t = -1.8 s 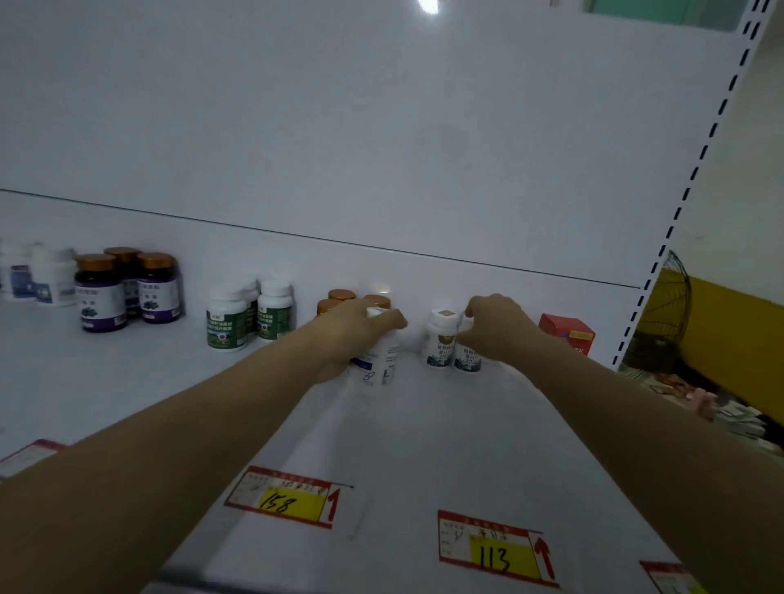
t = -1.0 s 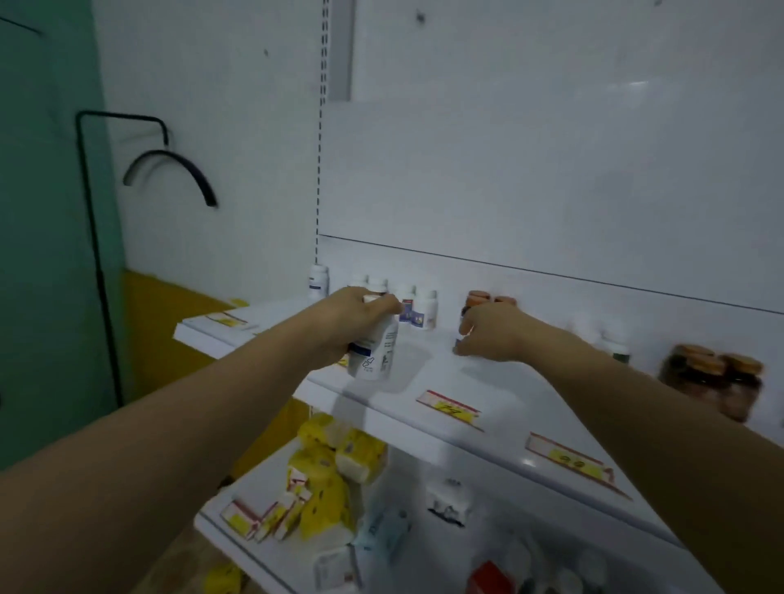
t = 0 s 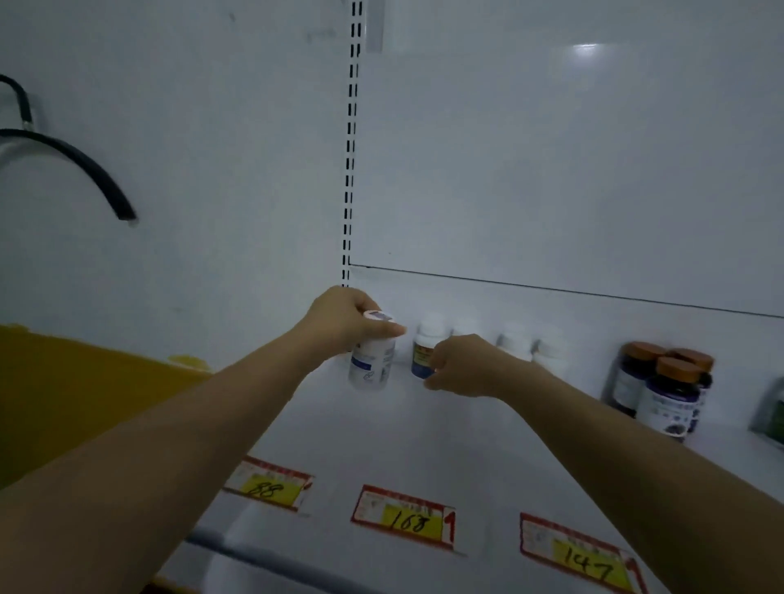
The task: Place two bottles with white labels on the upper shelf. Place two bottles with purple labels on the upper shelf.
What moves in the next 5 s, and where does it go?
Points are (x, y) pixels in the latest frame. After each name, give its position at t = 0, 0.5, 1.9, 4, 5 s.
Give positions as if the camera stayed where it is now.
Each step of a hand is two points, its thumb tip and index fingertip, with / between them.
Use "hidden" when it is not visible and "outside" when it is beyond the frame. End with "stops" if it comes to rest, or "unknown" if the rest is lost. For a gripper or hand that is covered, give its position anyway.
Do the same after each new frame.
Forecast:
white bottle with blue-striped white label: (372, 355) (381, 338) hidden hidden (393, 347)

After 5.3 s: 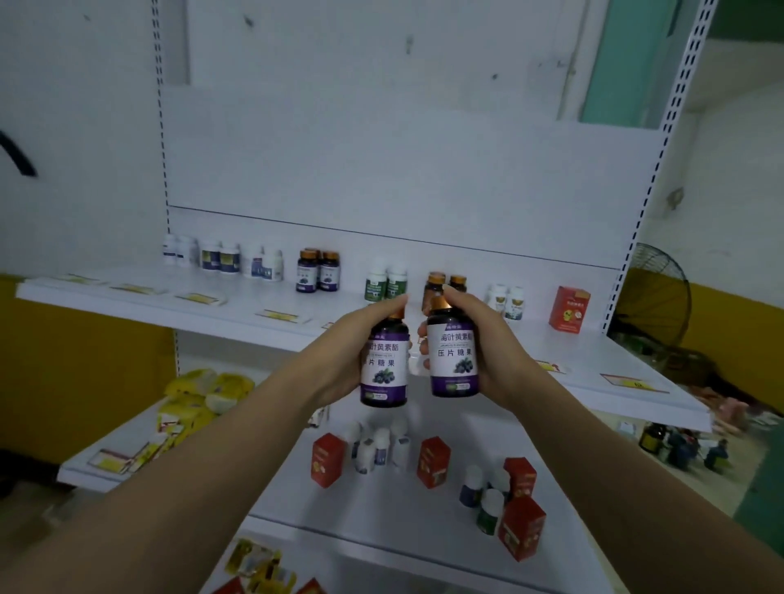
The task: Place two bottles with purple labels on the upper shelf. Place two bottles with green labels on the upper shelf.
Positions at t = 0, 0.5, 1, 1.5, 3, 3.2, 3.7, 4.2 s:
dark bottle with purple label: (385, 359) (276, 304) (280, 268) (296, 274) stops
dark bottle with purple label: (452, 349) (346, 304) (324, 268) stops
left hand: (414, 304)/(411, 323) (296, 305)/(299, 282) (294, 270)/(294, 248) (307, 278)/(306, 258) (285, 288)/(283, 280) (297, 297)/(293, 287) (363, 418)/(363, 399) (419, 478)/(416, 459)
right hand: (441, 290)/(426, 311) (324, 272)/(323, 281) (314, 241)/(316, 241) (315, 264)/(326, 262) (318, 285)/(336, 283) (331, 295)/(349, 290) (412, 415)/(422, 399) (498, 478)/(505, 480)

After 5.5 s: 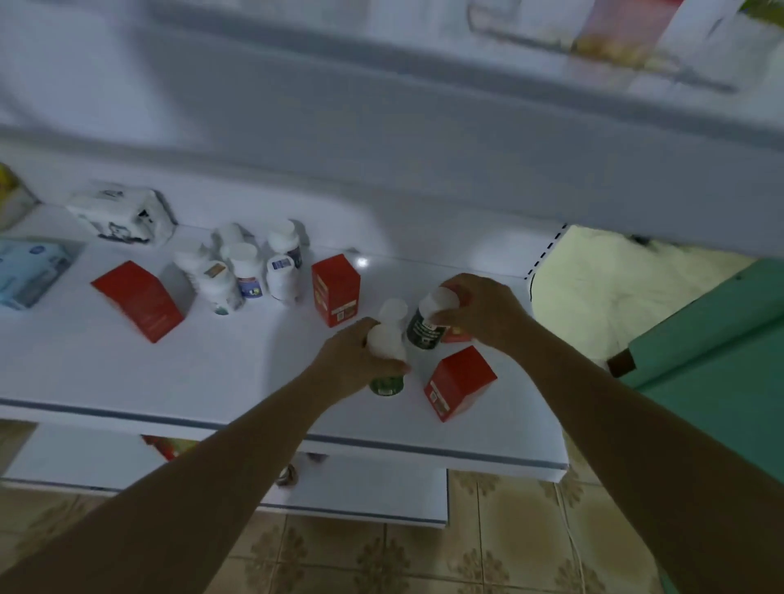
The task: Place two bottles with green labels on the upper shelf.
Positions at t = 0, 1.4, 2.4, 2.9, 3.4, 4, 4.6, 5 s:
white bottle with green label: (387, 361) hidden outside outside outside outside stops
white bottle with green label: (430, 320) hidden outside outside outside outside stops

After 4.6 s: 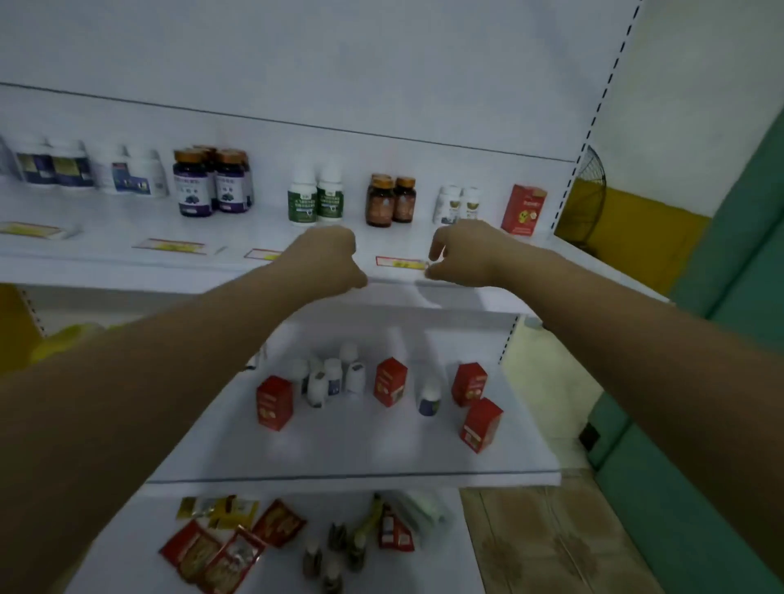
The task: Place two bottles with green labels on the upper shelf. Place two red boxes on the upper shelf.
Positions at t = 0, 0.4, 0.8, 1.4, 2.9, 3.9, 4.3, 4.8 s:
red box with yellow chick: (480, 424) (480, 424) (480, 424) (480, 424) (563, 298) (575, 222) (545, 215) (538, 216)
red box with yellow chick: (469, 383) (469, 383) (469, 383) (469, 383) (668, 302) (621, 225) (573, 218) (552, 213)
left hand: (368, 273)/(349, 249) (453, 416)/(437, 395) (496, 447)/(474, 414) (498, 425)/(469, 400) (602, 258)/(578, 258) (594, 204)/(568, 190) (558, 207)/(538, 192) (549, 219)/(526, 197)
right hand: (428, 265)/(439, 258) (532, 394)/(535, 377) (555, 432)/(553, 411) (507, 393)/(497, 365) (675, 249)/(640, 264) (629, 198)/(618, 194) (571, 213)/(575, 203) (552, 219)/(556, 197)

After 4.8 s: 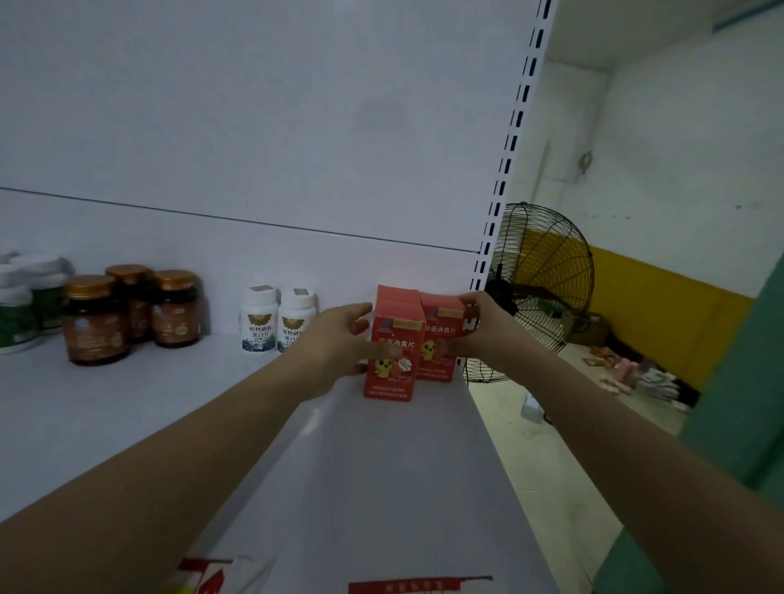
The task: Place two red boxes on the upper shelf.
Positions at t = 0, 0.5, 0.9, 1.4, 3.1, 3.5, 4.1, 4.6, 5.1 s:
red box with yellow chick: (393, 352) (394, 352) (395, 351) (396, 330) stops
left hand: (404, 361)/(387, 310) (395, 373)/(394, 336) (391, 385)/(375, 350) (265, 406)/(253, 342) outside outside outside outside unknown
right hand: (436, 350)/(448, 309) (436, 344)/(451, 300) (437, 343)/(444, 292) (417, 379)/(423, 322) outside outside outside outside unknown

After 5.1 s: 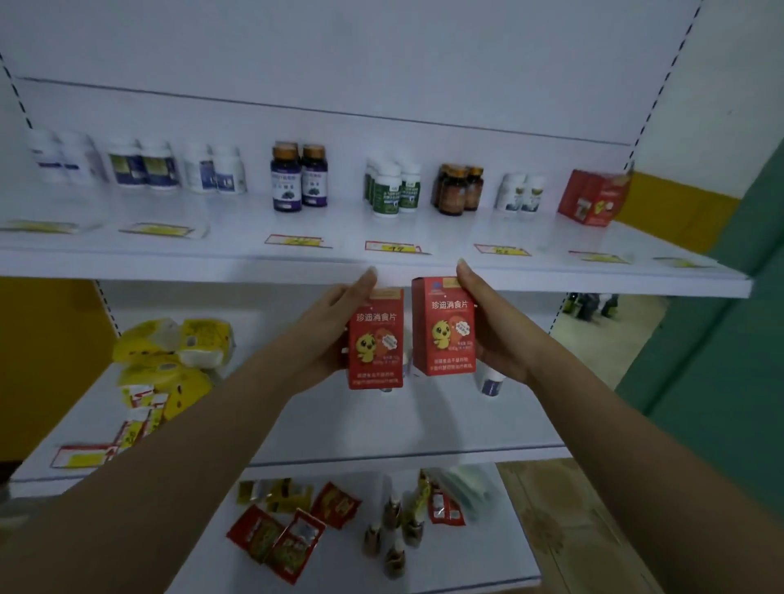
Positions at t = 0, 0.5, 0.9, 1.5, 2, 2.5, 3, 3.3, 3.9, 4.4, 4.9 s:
red box with yellow chick: (376, 338) (537, 264) (696, 211) (658, 204) (624, 206) stops
red box with yellow chick: (443, 326) (616, 273) (766, 220) (706, 206) (654, 205) (641, 201) (630, 200) (631, 200) (643, 200) stops
left hand: (382, 274)/(385, 298) (574, 212)/(525, 224) (736, 188)/(693, 176) (675, 192)/(657, 176) (640, 206)/(596, 177) (635, 217)/(618, 203) (630, 216)/(620, 204) (629, 225)/(612, 211) (626, 229)/(593, 212) (704, 285)/(661, 261) (543, 386)/(501, 364)
right hand: (454, 270)/(423, 292) (639, 204)/(599, 239) outside/(748, 194) (725, 173)/(693, 184) (654, 208)/(649, 190) (643, 206)/(640, 187) (629, 205)/(624, 195) (628, 206)/(623, 198) (666, 212)/(663, 215) (720, 265)/(703, 250) (600, 346)/(585, 326)

